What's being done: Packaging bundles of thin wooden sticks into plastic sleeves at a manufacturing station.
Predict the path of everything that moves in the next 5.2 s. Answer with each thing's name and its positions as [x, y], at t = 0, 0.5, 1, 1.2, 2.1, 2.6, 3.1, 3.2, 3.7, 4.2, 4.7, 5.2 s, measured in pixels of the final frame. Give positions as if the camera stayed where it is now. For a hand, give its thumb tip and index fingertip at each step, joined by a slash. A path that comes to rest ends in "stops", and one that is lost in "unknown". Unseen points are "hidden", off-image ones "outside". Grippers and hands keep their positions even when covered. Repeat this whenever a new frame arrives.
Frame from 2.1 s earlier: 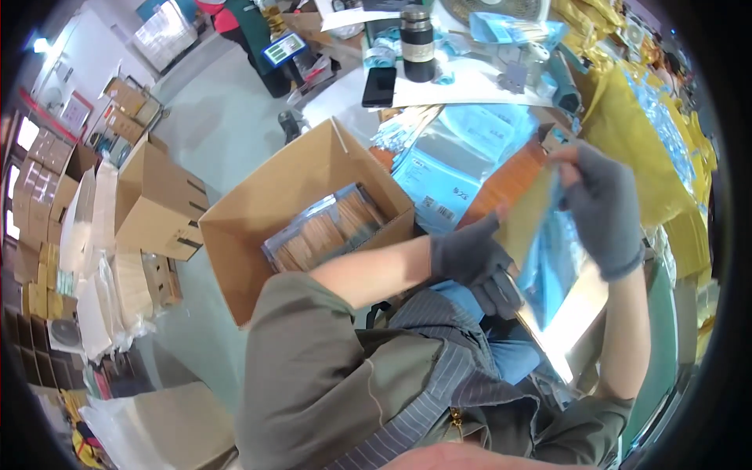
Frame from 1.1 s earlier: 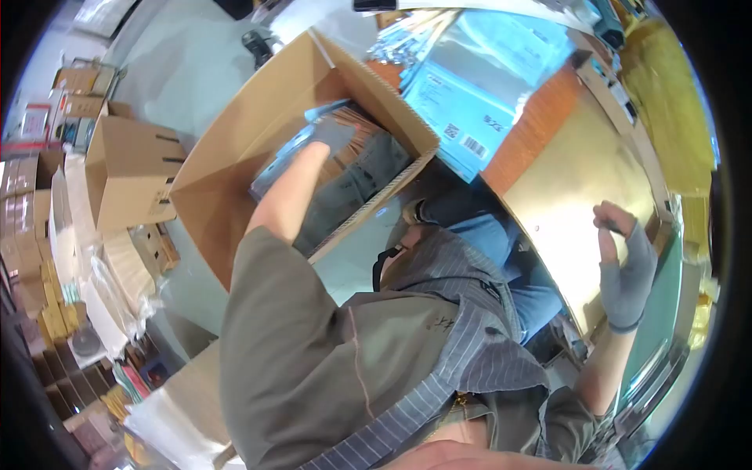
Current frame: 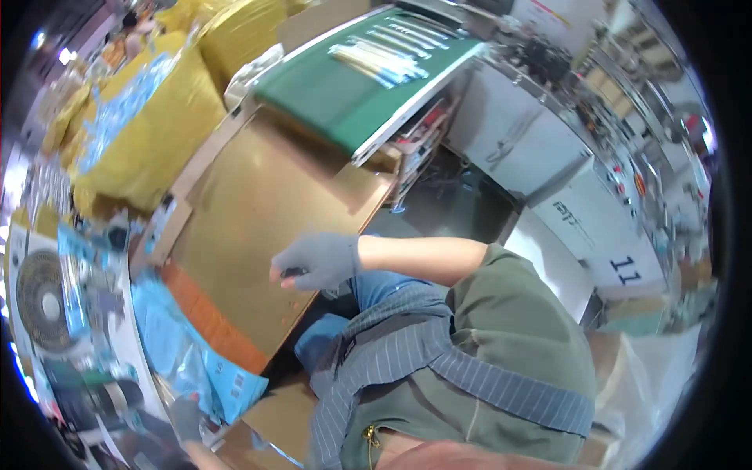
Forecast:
blue and clear plastic sleeve: [192, 356] [268, 300] [245, 268] [235, 275] [239, 271] [244, 266] [248, 272] [251, 271] [233, 280] [214, 262] [205, 254] [205, 254]
left hand: [190, 385]/[189, 394] [244, 254]/[256, 262] [229, 286]/[238, 292] [241, 287]/[239, 288] [266, 286]/[261, 283] [262, 298]/[256, 290] [269, 293]/[263, 282] [271, 292]/[266, 279] [252, 310]/[246, 297] [251, 298]/[233, 283] [292, 220]/[275, 213] [291, 221]/[277, 217]
right hand: [291, 281]/[284, 274] [267, 268]/[273, 264] [271, 255]/[272, 248] [278, 257]/[281, 245] [290, 294]/[280, 285] [280, 307]/[274, 295] [279, 294]/[276, 293] [274, 291]/[268, 284] [256, 311]/[255, 301] [285, 282]/[273, 269] [313, 261]/[305, 239] [312, 260]/[305, 240]

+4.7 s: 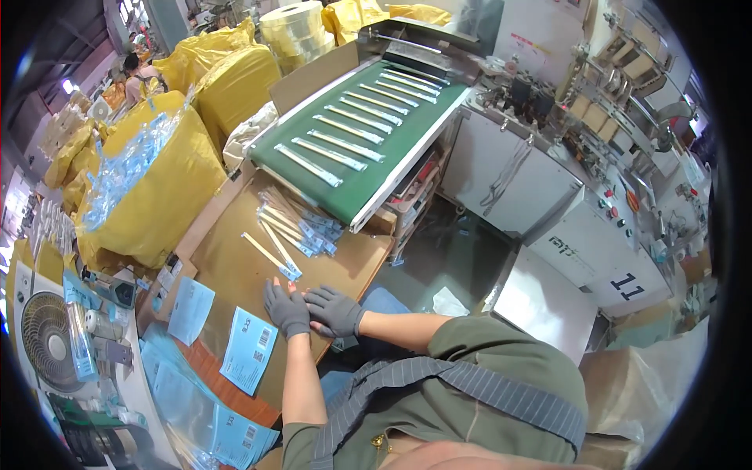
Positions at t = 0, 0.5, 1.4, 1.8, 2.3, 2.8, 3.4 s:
bundle of wrapped wooden sticks: [294, 227] [294, 227] [294, 227] [294, 227] [276, 253] [269, 268] [269, 268]
left hand: [290, 286]/[273, 280] [289, 287]/[275, 283] [291, 286]/[276, 282] [291, 288]/[276, 283] [263, 284]/[247, 283] [261, 281]/[232, 286] [260, 280]/[230, 287]
right hand: [314, 325]/[305, 304] [313, 324]/[304, 305] [314, 324]/[305, 305] [308, 306]/[301, 289] [264, 249]/[273, 231] [328, 283]/[328, 257] [325, 286]/[325, 261]

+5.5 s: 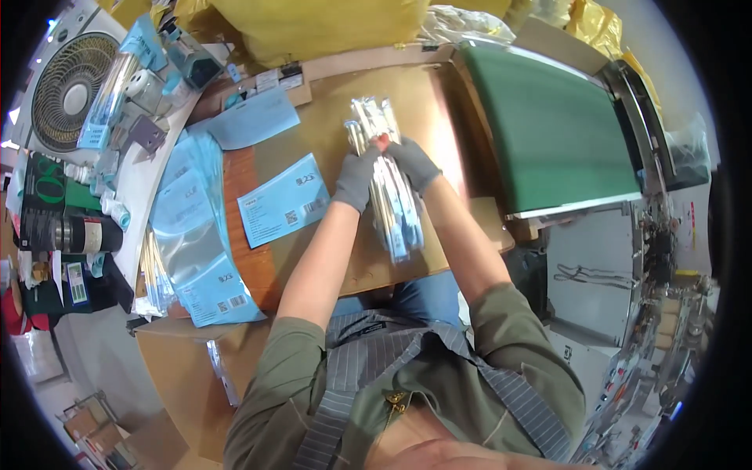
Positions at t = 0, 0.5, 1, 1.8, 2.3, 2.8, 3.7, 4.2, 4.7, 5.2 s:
blue and clear plastic sleeve: [271, 157] [271, 157] [271, 157] [291, 233] [359, 302] [342, 153] [319, 260] [197, 410] [219, 365] hidden
bundle of wrapped wooden sticks: [385, 176] [382, 175] [404, 321] [377, 297] [383, 311] [349, 191] [311, 253] [185, 382] [233, 366] hidden
left hand: [382, 139]/[384, 143] [388, 209]/[386, 163] [307, 251]/[303, 232] [359, 283]/[346, 279] [388, 339]/[372, 333] [251, 144]/[241, 139] [302, 265]/[333, 250] [186, 419]/[193, 406] [207, 351]/[215, 356] [212, 275]/[195, 263]
right hand: [378, 143]/[373, 140] [363, 216]/[384, 126] [396, 265]/[396, 273] [347, 243]/[333, 241] [418, 315]/[423, 306] [386, 97]/[388, 95] [367, 307]/[356, 280] [344, 333]/[331, 287] [356, 322]/[348, 303] [389, 326]/[386, 307]

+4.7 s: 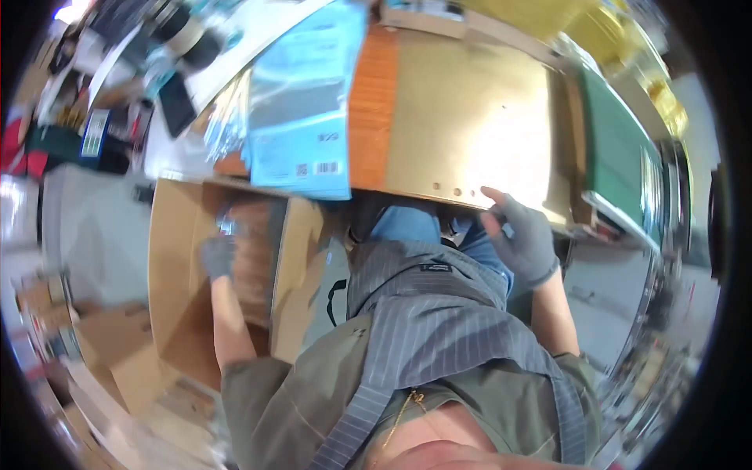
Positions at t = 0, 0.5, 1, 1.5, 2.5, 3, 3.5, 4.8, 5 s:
blue and clear plastic sleeve: [302, 106] [302, 106] [302, 106] [306, 96] [491, 129] [483, 146] [480, 131] [453, 51] [453, 51]
bundle of wrapped wooden sticks: hidden hidden hidden hidden hidden [590, 165] [590, 165] [518, 124] [516, 120]
left hand: [235, 221]/[240, 231] [301, 136]/[290, 116] [290, 147]/[277, 129] [297, 134]/[295, 131] [475, 158]/[467, 150] [472, 172]/[475, 161] [492, 165]/[505, 151] [499, 117]/[492, 98] [475, 107]/[466, 86]
right hand: [492, 219]/[492, 198] [510, 239]/[516, 219] [526, 239]/[530, 224] [523, 232]/[526, 209] [486, 170]/[488, 175] [470, 197]/[469, 186] [466, 157]/[461, 134] [520, 110]/[523, 105] [524, 154]/[535, 149]

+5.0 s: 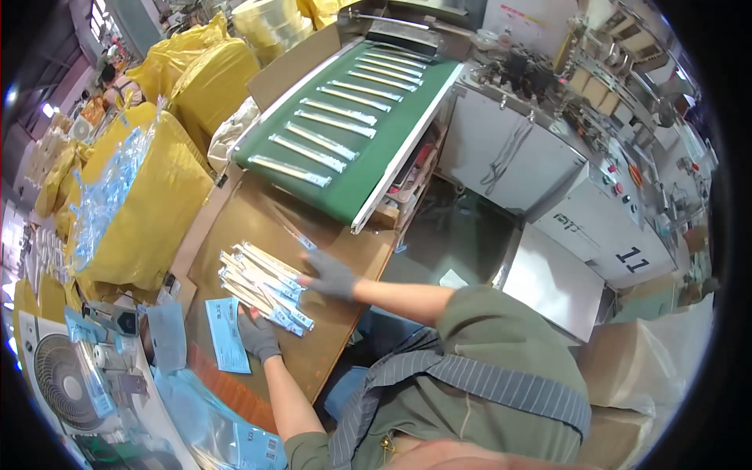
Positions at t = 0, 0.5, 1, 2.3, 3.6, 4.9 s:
left hand: [254, 309]/[237, 305] [272, 291]/[242, 296] [272, 291]/[241, 295] [274, 291]/[242, 297] [276, 291]/[243, 297] [284, 311]/[247, 308]
right hand: [299, 285]/[300, 260] [340, 304]/[338, 286] [341, 302]/[338, 285] [342, 302]/[339, 285] [341, 302]/[339, 284] [391, 71]/[412, 61]

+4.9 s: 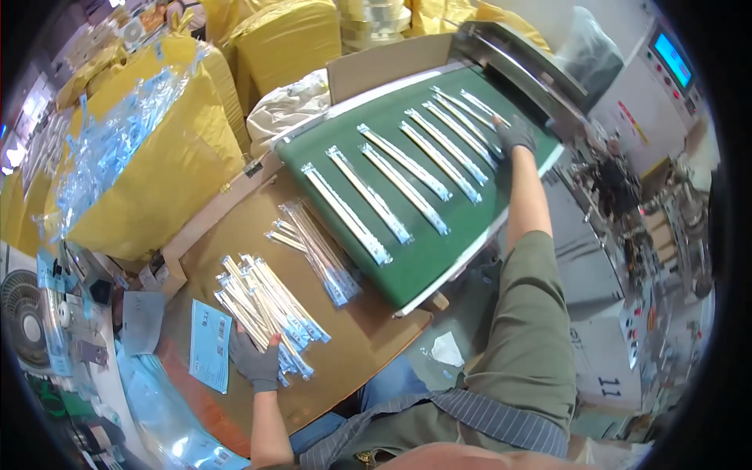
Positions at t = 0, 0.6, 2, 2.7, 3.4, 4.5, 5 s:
blue and clear plastic sleeve: [176, 333] [176, 333] [176, 333] [231, 363] [216, 424] [191, 423] hidden
bundle of wrapped wooden sticks: [270, 313] [286, 294] [332, 443] [320, 427] [326, 442] [215, 464] outside
left hand: [277, 337]/[238, 321] [277, 295]/[252, 292] [308, 409]/[296, 377] [265, 385]/[269, 391] [289, 429]/[283, 420] [155, 453]/[157, 433] outside
right hand: [490, 118]/[513, 115] [289, 268]/[307, 231] [299, 407]/[296, 406] [271, 398]/[265, 395] [275, 431]/[244, 401] [161, 425]/[159, 414] unknown

